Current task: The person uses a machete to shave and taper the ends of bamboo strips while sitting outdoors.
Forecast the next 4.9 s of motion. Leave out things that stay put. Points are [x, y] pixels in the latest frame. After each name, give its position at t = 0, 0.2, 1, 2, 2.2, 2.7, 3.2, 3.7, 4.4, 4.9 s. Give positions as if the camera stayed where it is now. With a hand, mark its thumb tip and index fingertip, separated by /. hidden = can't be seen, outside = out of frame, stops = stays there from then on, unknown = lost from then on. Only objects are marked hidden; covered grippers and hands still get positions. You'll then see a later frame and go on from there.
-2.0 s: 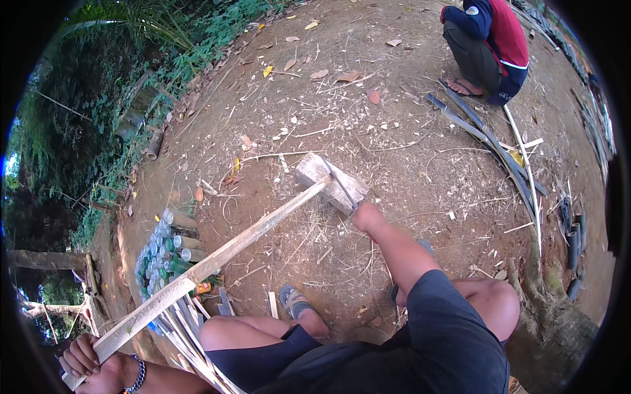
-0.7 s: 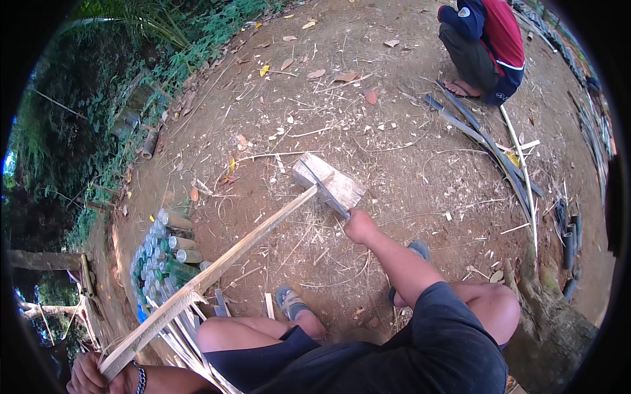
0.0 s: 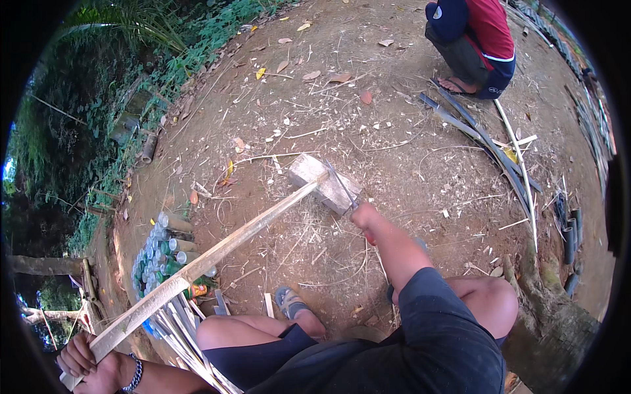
machete with reddish handle: [348, 194] [334, 203] [339, 195] [351, 200] [329, 210] [239, 246] [300, 221] [241, 246] [351, 192] [346, 200]
long bamboo strip: [215, 256] [214, 258] [211, 259] [202, 253] [194, 261] [196, 278] [199, 290] [200, 284] [206, 262] [192, 274]
right hand: [354, 217]/[358, 215] [340, 228]/[343, 223] [348, 220]/[349, 215] [353, 226]/[358, 224] [337, 236]/[341, 230] [275, 268]/[276, 262] [322, 256]/[323, 249] [288, 261]/[286, 254] [354, 218]/[355, 212] [346, 222]/[351, 223]

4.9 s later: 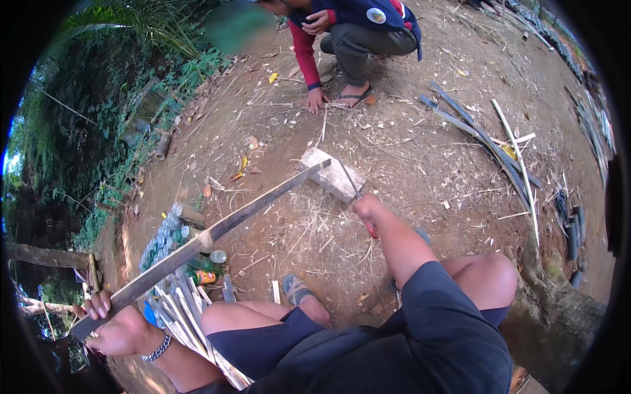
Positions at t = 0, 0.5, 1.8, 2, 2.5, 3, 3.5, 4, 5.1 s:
machete with reddish handle: [355, 189] [296, 202] [269, 208] [243, 230] [301, 187] [350, 182] [344, 185] [394, 199] [508, 140]
long bamboo strip: [212, 234] [203, 255] [214, 240] [219, 241] [222, 232] [220, 227] [217, 229] [260, 262] [384, 207]
left hand: [80, 336]/[81, 306] [102, 363]/[107, 333] [99, 360]/[109, 333] [95, 367]/[105, 339] [80, 346]/[96, 324] [70, 332]/[88, 313] [88, 334]/[100, 314] [110, 341]/[118, 330] [272, 237]/[243, 203]
right hand: [355, 209]/[359, 211] [313, 241]/[317, 235] [297, 236]/[298, 229] [291, 242]/[291, 233] [326, 215]/[326, 210] [353, 203]/[358, 201] [340, 211]/[342, 213] [372, 191]/[367, 195] [453, 163]/[451, 136]

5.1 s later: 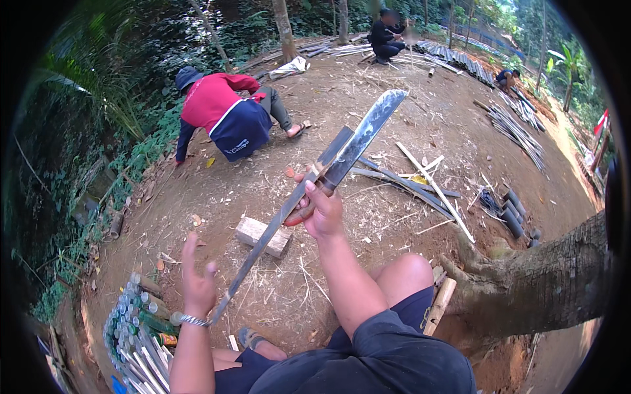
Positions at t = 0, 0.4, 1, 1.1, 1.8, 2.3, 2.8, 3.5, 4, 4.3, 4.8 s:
machete with reddish handle: [347, 158] [331, 138] [309, 187] [312, 187] [324, 151] [464, 65] [296, 188] [292, 185] [434, 117] [387, 170] [319, 210]
long bamboo strip: [276, 223] [272, 195] [281, 209] [281, 210] [274, 195] [269, 197] [282, 212] [280, 216] [247, 207] [168, 236] [150, 218]
left hand: [212, 263]/[190, 241] [273, 209]/[268, 195] [282, 219]/[278, 208] [281, 220]/[278, 209] [272, 216]/[268, 201] [264, 217]/[259, 202] [279, 231]/[272, 214] [278, 236]/[268, 217] [250, 224]/[242, 212] [150, 191]/[158, 192] [77, 198]/[92, 185]
right hand: [310, 183]/[310, 171] [309, 185]/[315, 175] [355, 170]/[346, 164] [357, 168]/[348, 162] [374, 130]/[368, 127] [475, 111]/[481, 108] [350, 182]/[342, 174] [351, 165]/[342, 157] [426, 158]/[431, 154] [376, 204]/[381, 201] [323, 244]/[328, 238]

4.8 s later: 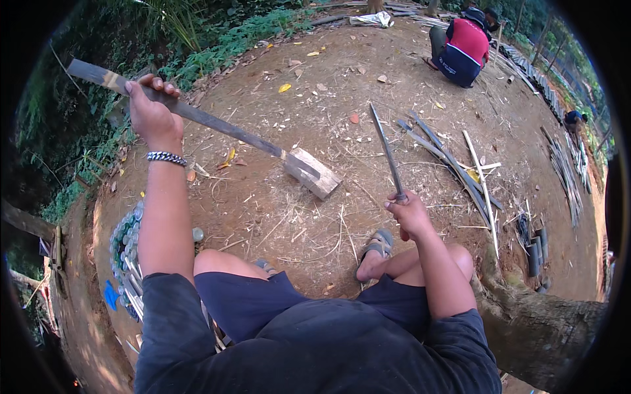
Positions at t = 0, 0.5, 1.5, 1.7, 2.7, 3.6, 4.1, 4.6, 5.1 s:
machete with reddish handle: [393, 169] [361, 188] [248, 200] [278, 191] [340, 198] [344, 189] [269, 181] [230, 218] [246, 224]
long bamboo strip: [212, 122] [190, 153] [210, 200] [212, 198] [222, 179] [218, 161] [210, 181] [219, 222] [222, 224]
left hand: [124, 86]/[148, 73] [63, 142]/[89, 119] [56, 235]/[83, 212] [58, 237]/[85, 217] [50, 165]/[70, 173] [62, 165]/[81, 140] [62, 239]/[88, 199] [84, 308]/[122, 289] [91, 319]/[127, 300]
right hand: [386, 205]/[391, 201] [354, 220]/[361, 214] [284, 229]/[286, 223] [299, 225]/[301, 220] [345, 214]/[347, 213] [335, 211]/[341, 211] [285, 220]/[294, 210] [266, 248]/[272, 237] [287, 249]/[288, 240]

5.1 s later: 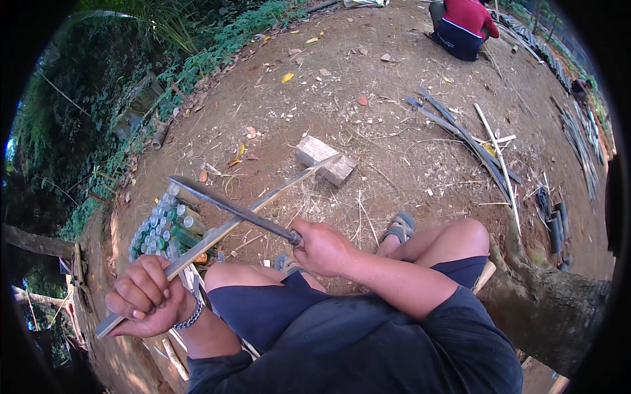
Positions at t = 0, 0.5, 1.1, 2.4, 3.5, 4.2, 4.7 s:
machete with reddish handle: [258, 221] [320, 185] [297, 182] [384, 193] [256, 223] [318, 201] [311, 188]
long bamboo strip: [229, 226] [230, 216] [233, 203] [226, 186] [222, 228] [252, 239] [248, 230]
left hand: [103, 338]/[137, 316] [96, 325]/[129, 306] [76, 307]/[106, 290] [72, 269]/[90, 241] [119, 341]/[141, 306] [163, 387]/[176, 344] [144, 376]/[161, 334]
right hand: [304, 242]/[304, 233] [333, 217]/[334, 212] [330, 205]/[330, 199] [381, 210]/[383, 212] [293, 248]/[292, 241] [331, 233]/[332, 228] [329, 221]/[330, 216]

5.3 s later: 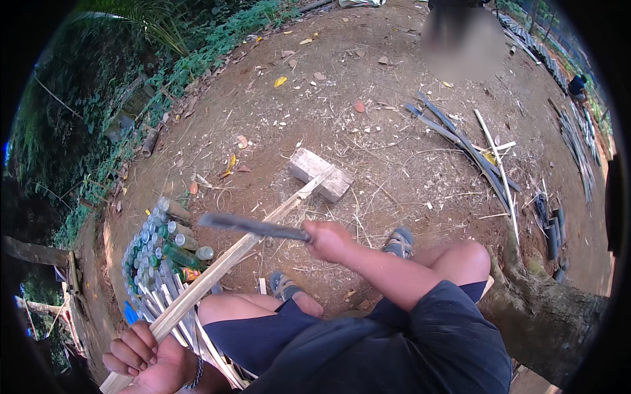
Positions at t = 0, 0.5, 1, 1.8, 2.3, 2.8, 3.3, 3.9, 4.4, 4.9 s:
machete with reddish handle: [276, 230] [346, 183] [353, 186] [216, 287] [289, 231] [258, 261] [339, 202] [297, 208] [290, 200] [323, 187]
long bamboo strip: [235, 253] [236, 229] [227, 234] [224, 280] [230, 300] [227, 296] [234, 282] [229, 238] [233, 209] hidden
left hand: outside/[132, 371] [76, 365]/[101, 343] [73, 357]/[95, 334] outside/[134, 366] outside/[151, 381] outside/[149, 384] outside/[140, 373] [81, 376]/[98, 343] [45, 274]/[56, 296] unknown
right hand: [321, 234]/[321, 228] [355, 203]/[355, 199] [360, 204]/[361, 201] [270, 293]/[272, 284] [315, 262]/[316, 254] [304, 278]/[301, 270] [352, 228]/[353, 224] [328, 230]/[326, 225] [325, 219]/[325, 213] [339, 209]/[339, 204]

